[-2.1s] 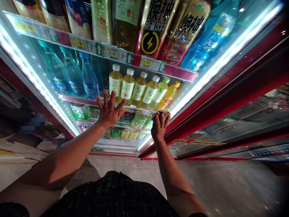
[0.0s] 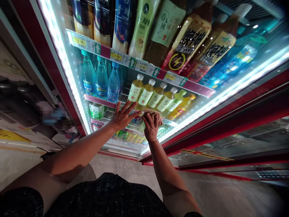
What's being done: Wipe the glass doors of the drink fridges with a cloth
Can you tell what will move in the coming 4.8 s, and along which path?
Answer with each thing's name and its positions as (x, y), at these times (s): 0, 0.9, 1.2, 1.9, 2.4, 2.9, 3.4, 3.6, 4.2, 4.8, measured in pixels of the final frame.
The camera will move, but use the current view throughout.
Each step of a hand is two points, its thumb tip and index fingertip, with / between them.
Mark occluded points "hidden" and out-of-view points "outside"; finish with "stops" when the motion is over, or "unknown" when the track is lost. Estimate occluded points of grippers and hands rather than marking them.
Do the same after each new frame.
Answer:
brownish cleaning cloth: (154, 115) (142, 116) (139, 112) (130, 109) (123, 105) (115, 107) (109, 106) (105, 100) (98, 102) (89, 100)
left hand: (132, 116)/(141, 112) (118, 116)/(126, 112) (115, 117)/(122, 112) (109, 119)/(116, 112) (100, 118)/(106, 111) (95, 118)/(96, 106) (90, 119)/(96, 109) (89, 119)/(95, 109) (83, 119)/(90, 111) (83, 122)/(89, 115)
right hand: (147, 124)/(141, 118) (136, 122)/(130, 116) (132, 120)/(126, 114) (123, 118)/(116, 112) (115, 115)/(109, 108) (110, 116)/(103, 109) (102, 115)/(95, 108) (98, 111)/(91, 104) (91, 112)/(84, 105) (83, 110)/(75, 103)

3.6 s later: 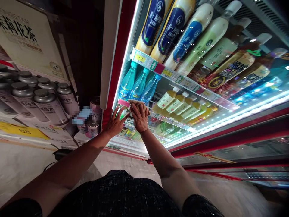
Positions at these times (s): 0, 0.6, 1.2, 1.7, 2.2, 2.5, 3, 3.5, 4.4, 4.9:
brownish cleaning cloth: (141, 107) (134, 108) (125, 105) (123, 113) (123, 113) (127, 114) (137, 116) (147, 119) (159, 124) (165, 126)
left hand: (122, 122)/(130, 114) (117, 122)/(124, 115) (116, 124)/(120, 118) (114, 126)/(117, 121) (114, 127)/(118, 120) (117, 129)/(123, 121) (121, 129)/(126, 119) (129, 131)/(135, 120) (135, 132)/(142, 121) (143, 133)/(152, 123)
right hand: (133, 116)/(128, 110) (127, 116)/(122, 110) (119, 114)/(113, 108) (118, 120)/(113, 115) (120, 121)/(114, 115) (125, 122)/(119, 117) (134, 124)/(128, 119) (142, 127)/(137, 122) (155, 130)/(151, 126) (162, 133)/(157, 129)

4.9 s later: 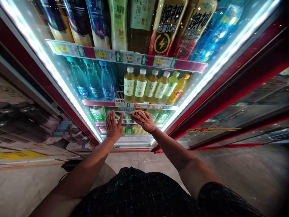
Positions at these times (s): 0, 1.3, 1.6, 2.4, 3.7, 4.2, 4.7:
brownish cleaning cloth: (140, 113) (160, 112) (162, 116) (174, 117) (171, 122) (166, 122) hidden
left hand: (120, 127)/(122, 114) (128, 126)/(131, 115) (128, 126)/(131, 115) (128, 126)/(131, 114) (130, 126)/(131, 114) (129, 128)/(131, 115) (128, 130)/(131, 117)
right hand: (140, 121)/(131, 118) (159, 121)/(151, 118) (163, 122)/(156, 120) (167, 122)/(170, 114) (162, 122)/(174, 120) (158, 121)/(169, 120) unknown

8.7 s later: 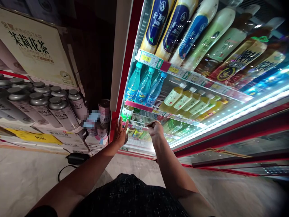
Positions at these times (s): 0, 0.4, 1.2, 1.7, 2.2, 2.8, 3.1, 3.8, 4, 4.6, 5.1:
brownish cleaning cloth: (152, 125) (150, 123) (146, 113) (137, 116) (132, 117) (125, 117) (124, 118) (127, 119) (125, 121) (122, 123) (123, 124)
left hand: (125, 132)/(128, 121) (126, 133)/(128, 120) (129, 133)/(128, 120) (129, 132)/(128, 120) (129, 132)/(126, 121) (127, 133)/(123, 121) (125, 133)/(121, 122) (125, 132)/(121, 120) (122, 132)/(120, 122) (120, 135)/(118, 123) (122, 137)/(120, 127)
right hand: (150, 121)/(153, 123) (148, 123)/(150, 121) (147, 123)/(142, 117) (140, 126)/(134, 121) (135, 126)/(129, 121) (129, 125)/(122, 120) (128, 125)/(121, 121) (128, 126)/(121, 124) (125, 127)/(118, 125) stops

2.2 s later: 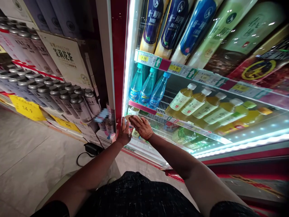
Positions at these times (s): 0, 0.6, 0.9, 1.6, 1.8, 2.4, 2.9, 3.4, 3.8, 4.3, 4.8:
brownish cleaning cloth: (133, 118) (126, 116) (126, 117) (130, 119) (127, 120) (124, 122) (125, 123) (129, 124) (133, 127) (140, 129) (146, 130)
left hand: (131, 132)/(129, 121) (129, 133)/(126, 121) (127, 133)/(124, 121) (127, 132)/(124, 120) (124, 131)/(124, 121) (123, 134)/(122, 123) (123, 136)/(124, 126) (126, 136)/(125, 125) (129, 136)/(126, 123) (131, 135)/(127, 121) (135, 137)/(132, 124)
right hand: (135, 127)/(129, 121) (129, 125)/(123, 119) (129, 125)/(122, 120) (129, 126)/(122, 123) (127, 127)/(120, 123) (127, 127)/(119, 122) (128, 128)/(120, 123) (131, 130)/(123, 125) (135, 132)/(128, 128) (140, 134)/(134, 130) (146, 136)/(140, 132)

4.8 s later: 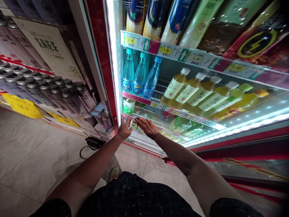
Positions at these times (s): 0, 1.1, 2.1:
brownish cleaning cloth: (141, 121) (157, 127) (174, 132)
left hand: (131, 128)/(128, 116) (139, 132)/(135, 118) (145, 135)/(142, 120)
right hand: (141, 127)/(136, 123) (158, 132)/(152, 129) (173, 138)/(166, 135)

